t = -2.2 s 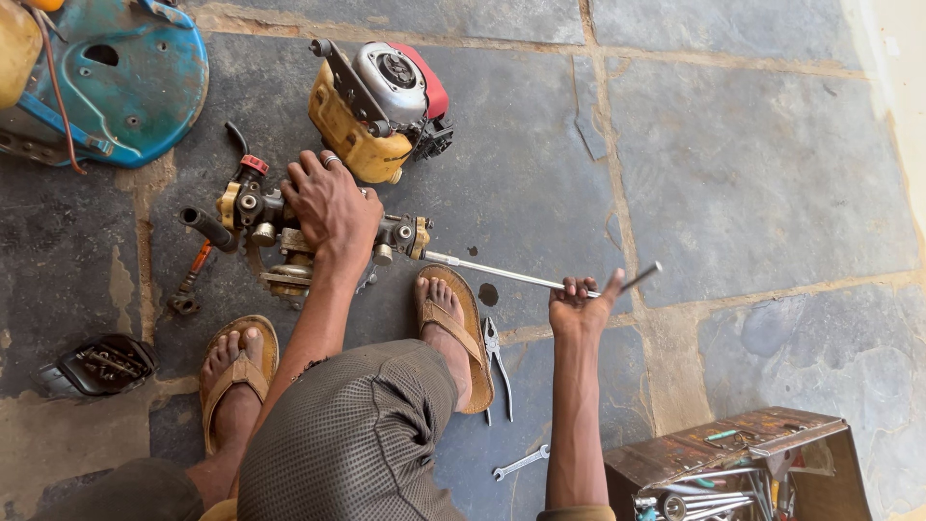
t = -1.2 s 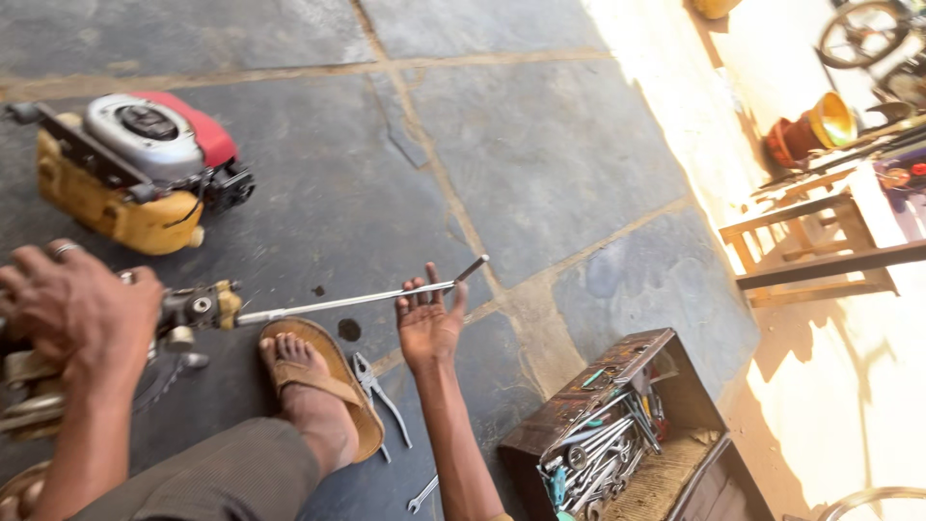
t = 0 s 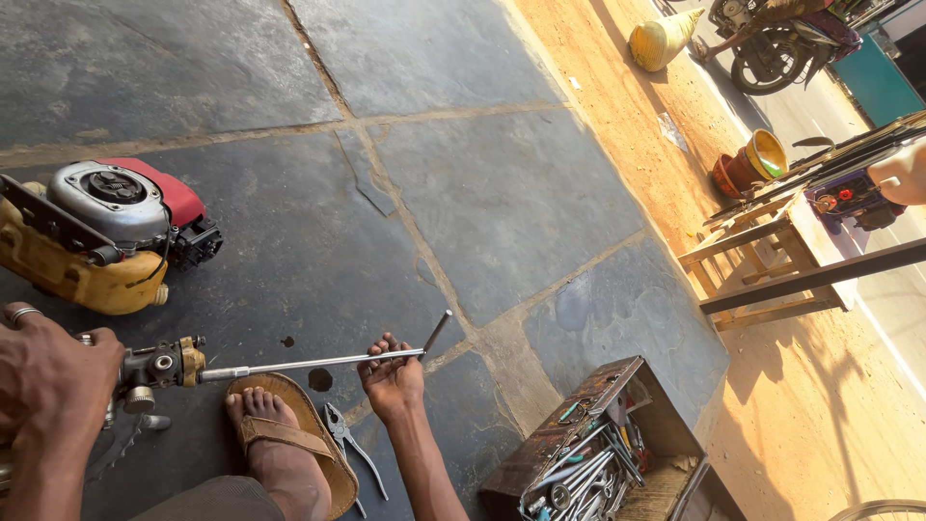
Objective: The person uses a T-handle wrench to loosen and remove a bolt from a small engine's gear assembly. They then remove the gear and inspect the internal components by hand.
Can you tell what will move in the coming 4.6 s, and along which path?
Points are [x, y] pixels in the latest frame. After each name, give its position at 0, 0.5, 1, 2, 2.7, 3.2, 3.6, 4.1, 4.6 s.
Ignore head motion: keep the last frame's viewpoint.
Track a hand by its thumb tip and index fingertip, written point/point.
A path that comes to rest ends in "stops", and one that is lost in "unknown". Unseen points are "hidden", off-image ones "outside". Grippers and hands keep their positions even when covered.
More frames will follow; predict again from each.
steel T-handle socket wrench: [330, 362] [376, 378] [464, 465] [433, 477] stops
long dark bolt: hidden hidden hidden hidden [214, 383] [239, 387] [285, 371] hidden hidden
metal pump gear housing: [51, 412] [49, 393] [53, 380] [24, 398] [28, 398] [26, 396] [38, 389] [75, 374] [70, 378]
left hand: [97, 340]/[9, 323] [99, 342]/[16, 321] [102, 328]/[28, 320] [124, 338]/[56, 321] [130, 338]/[68, 323] [127, 336]/[64, 318] [120, 337]/[52, 316] [125, 333]/[65, 313] [127, 333]/[70, 319]
right hand: [402, 346]/[389, 340] [444, 369]/[429, 368] [478, 428]/[460, 438] [264, 413]/[266, 405] [205, 389]/[209, 401] [268, 388]/[274, 382] [284, 347]/[284, 339] [180, 349]/[193, 358] [202, 344]/[218, 363]

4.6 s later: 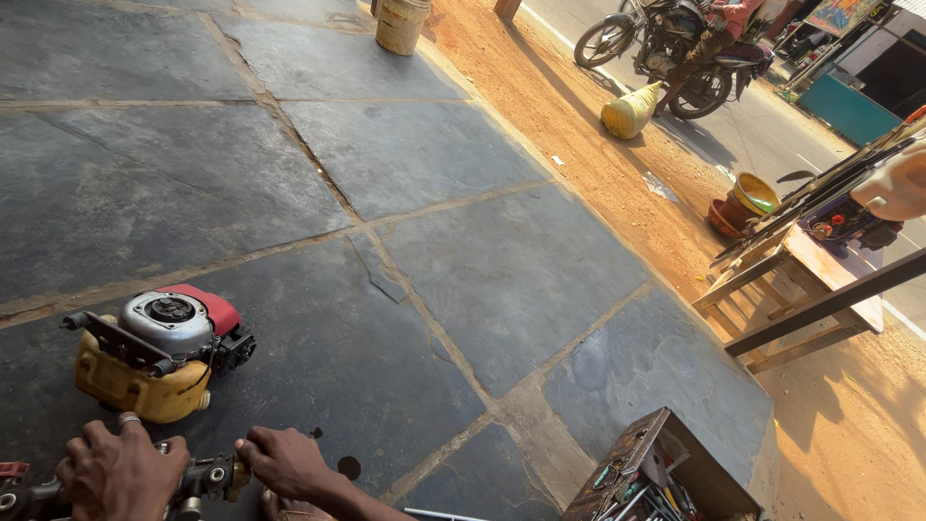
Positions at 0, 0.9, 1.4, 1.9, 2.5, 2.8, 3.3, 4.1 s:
long dark bolt: hidden hidden hidden [252, 457] [302, 443] [343, 498] hidden hidden
right hand: [241, 443]/[255, 461] [242, 442]/[250, 460] [249, 439]/[252, 461] [247, 448]/[256, 458] [320, 426]/[325, 423] [340, 455]/[325, 459] [296, 520]/[292, 515] [351, 498]/[348, 489]

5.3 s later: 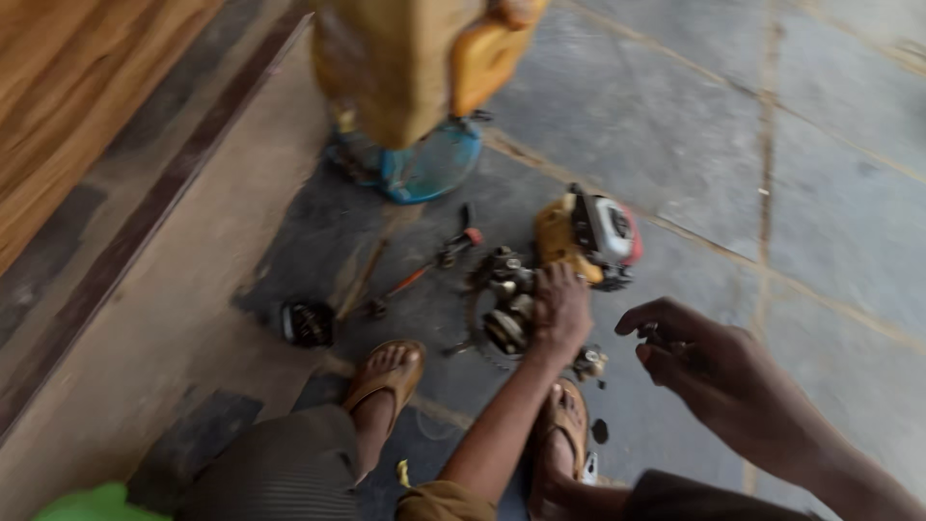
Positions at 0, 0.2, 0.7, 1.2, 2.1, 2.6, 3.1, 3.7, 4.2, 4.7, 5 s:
metal pump gear housing: [524, 316] [535, 305] [553, 333] [569, 313] [529, 327] [532, 330] [550, 324] [566, 288] [544, 319] [522, 326] [521, 324]
black hose with brass end fittings: [508, 285] [500, 274] [523, 282] [516, 280] [499, 278] [498, 279] [495, 297] [539, 354] [441, 370] [422, 261] [421, 251]
small metal pump cylinder head: [505, 271] [517, 277] [520, 287] [518, 283] [516, 272] [517, 277] [520, 280] [525, 221] [507, 255] [482, 281] [481, 281]
left hand: [571, 302]/[571, 270] [589, 303]/[582, 284] [574, 317]/[568, 300] [621, 301]/[608, 283] [517, 292]/[504, 257] [522, 277]/[505, 255] [519, 287]/[495, 271] [478, 293]/[476, 288] [316, 310]/[357, 297] [356, 286]/[343, 292] [390, 265]/[359, 270]
right hand: [637, 353]/[622, 335] [480, 370]/[453, 347] [331, 349]/[310, 319] [473, 304]/[455, 286] [517, 390]/[527, 286] [530, 389]/[535, 312] [565, 370]/[545, 298] [595, 334]/[586, 254] [558, 359]/[547, 289] [538, 383]/[518, 300] [536, 380]/[515, 292]

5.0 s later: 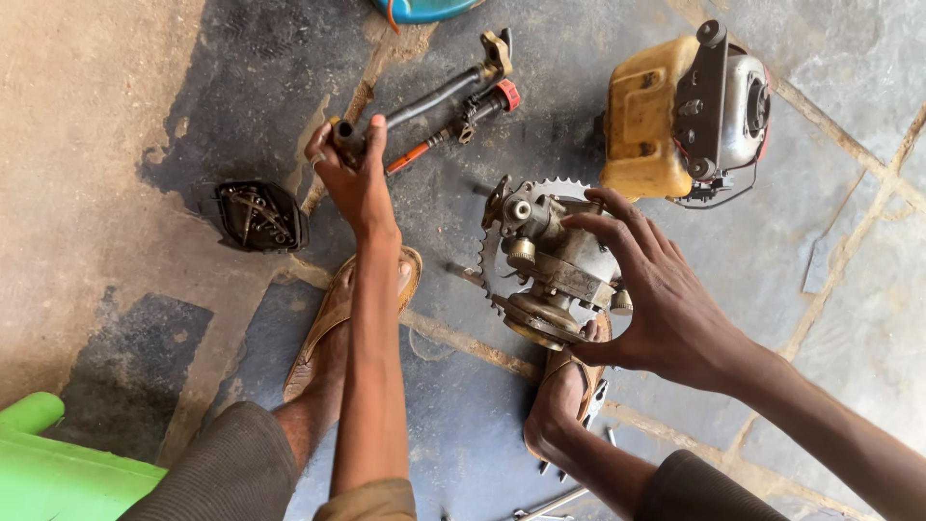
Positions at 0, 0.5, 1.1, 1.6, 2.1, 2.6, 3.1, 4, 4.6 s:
small metal pump cylinder head: [521, 221] [518, 218] [510, 213] [506, 221] [499, 219] [500, 223] [496, 221] [490, 221] [484, 222]
left hand: [375, 126]/[331, 124] [479, 167]/[461, 151] [546, 212]/[520, 213] [544, 218]/[519, 213] [537, 209]/[519, 214] [541, 215]/[514, 215] [530, 213]/[509, 216] [517, 208]/[500, 220] [508, 208]/[485, 224]
right hand: [571, 353]/[569, 222] [574, 350]/[590, 197] [544, 362]/[563, 213] [542, 369]/[568, 205] [553, 366]/[559, 200] [559, 374]/[551, 206] [557, 376]/[546, 215] stops

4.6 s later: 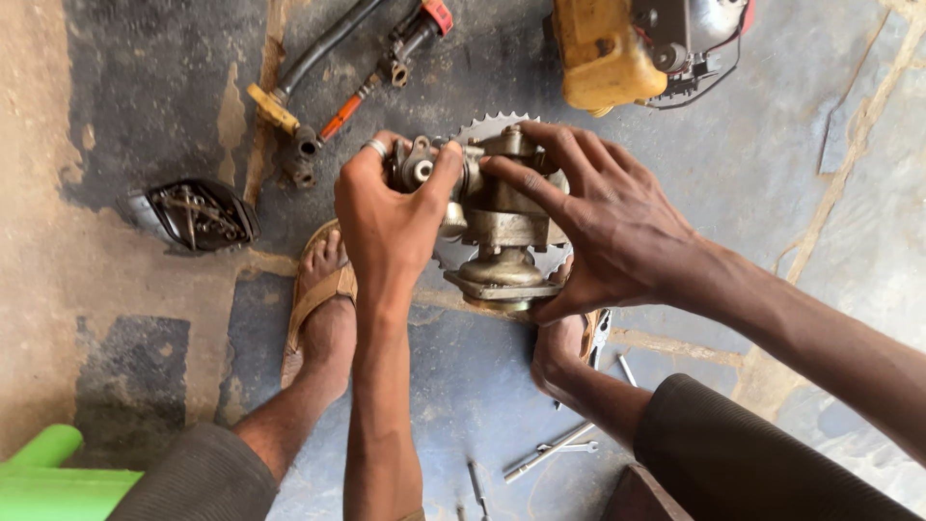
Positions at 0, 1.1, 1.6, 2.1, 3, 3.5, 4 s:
metal pump gear housing: [509, 220] [551, 206] [553, 200] [563, 203] [557, 222] [557, 223] [560, 209]
small metal pump cylinder head: [425, 174] [197, 215] [429, 190] [452, 205] [491, 225] [494, 225] [482, 243]
left hand: [448, 152]/[429, 175] [153, 181]/[160, 167] [412, 154]/[423, 167] [439, 158]/[446, 186] [473, 176]/[490, 187] [475, 176]/[491, 191] [470, 195]/[472, 216]
right hand: [531, 330]/[487, 158] [570, 312]/[555, 137] [571, 313]/[556, 132] [524, 167]/[519, 133] [499, 176]/[492, 141] [507, 175]/[497, 142] [508, 171]/[497, 144]

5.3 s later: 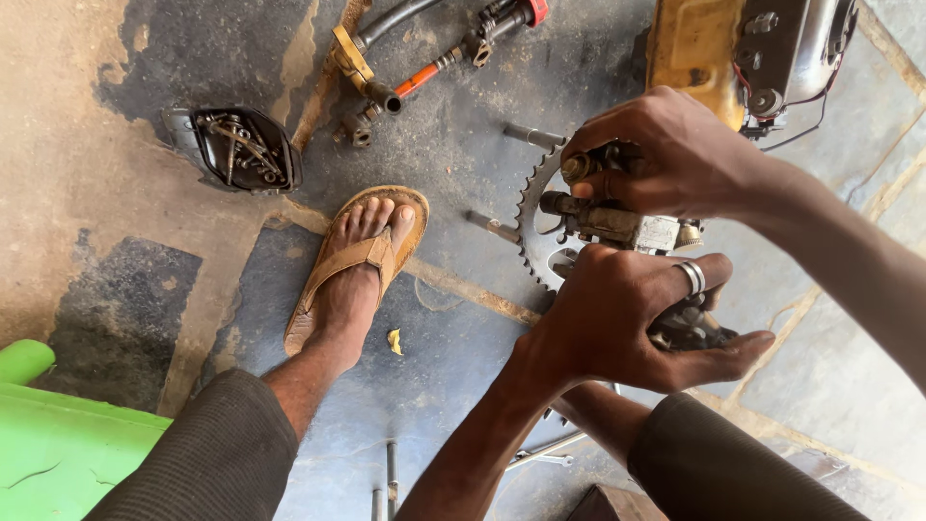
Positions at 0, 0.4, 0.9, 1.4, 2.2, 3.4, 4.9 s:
left hand: [760, 359]/[706, 307] [760, 358]/[708, 303] [759, 359]/[720, 298] [760, 362]/[722, 282] [759, 364]/[705, 311] [737, 352]/[700, 302] [723, 344]/[682, 314]
right hand: [585, 176]/[565, 161] [591, 168]/[564, 157] [583, 188]/[569, 164] [565, 190]/[558, 168] [572, 192]/[560, 169] [591, 198]/[561, 185] [578, 250]/[561, 219]

